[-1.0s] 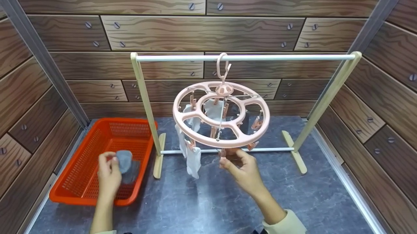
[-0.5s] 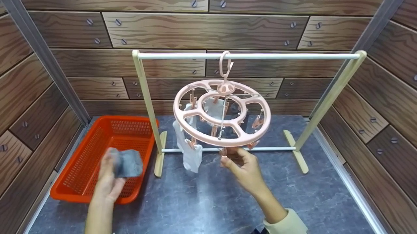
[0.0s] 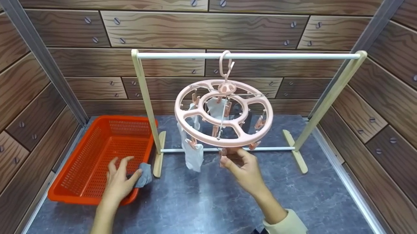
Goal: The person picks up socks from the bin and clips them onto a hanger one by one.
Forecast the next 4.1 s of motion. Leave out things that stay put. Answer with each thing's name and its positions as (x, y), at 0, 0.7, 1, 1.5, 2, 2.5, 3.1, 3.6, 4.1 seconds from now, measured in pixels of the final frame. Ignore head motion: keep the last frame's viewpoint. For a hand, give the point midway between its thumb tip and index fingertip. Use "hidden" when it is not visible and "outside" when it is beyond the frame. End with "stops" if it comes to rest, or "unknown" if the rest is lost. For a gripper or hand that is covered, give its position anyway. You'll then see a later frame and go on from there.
dark grey sock: (143, 175) (139, 168) (145, 166) (172, 179) (191, 178) (202, 178) (208, 182) (212, 175) (216, 174)
left hand: (147, 166) (150, 168) (155, 163) (177, 163) (199, 165) (210, 166) (220, 167) (222, 159) (224, 160)

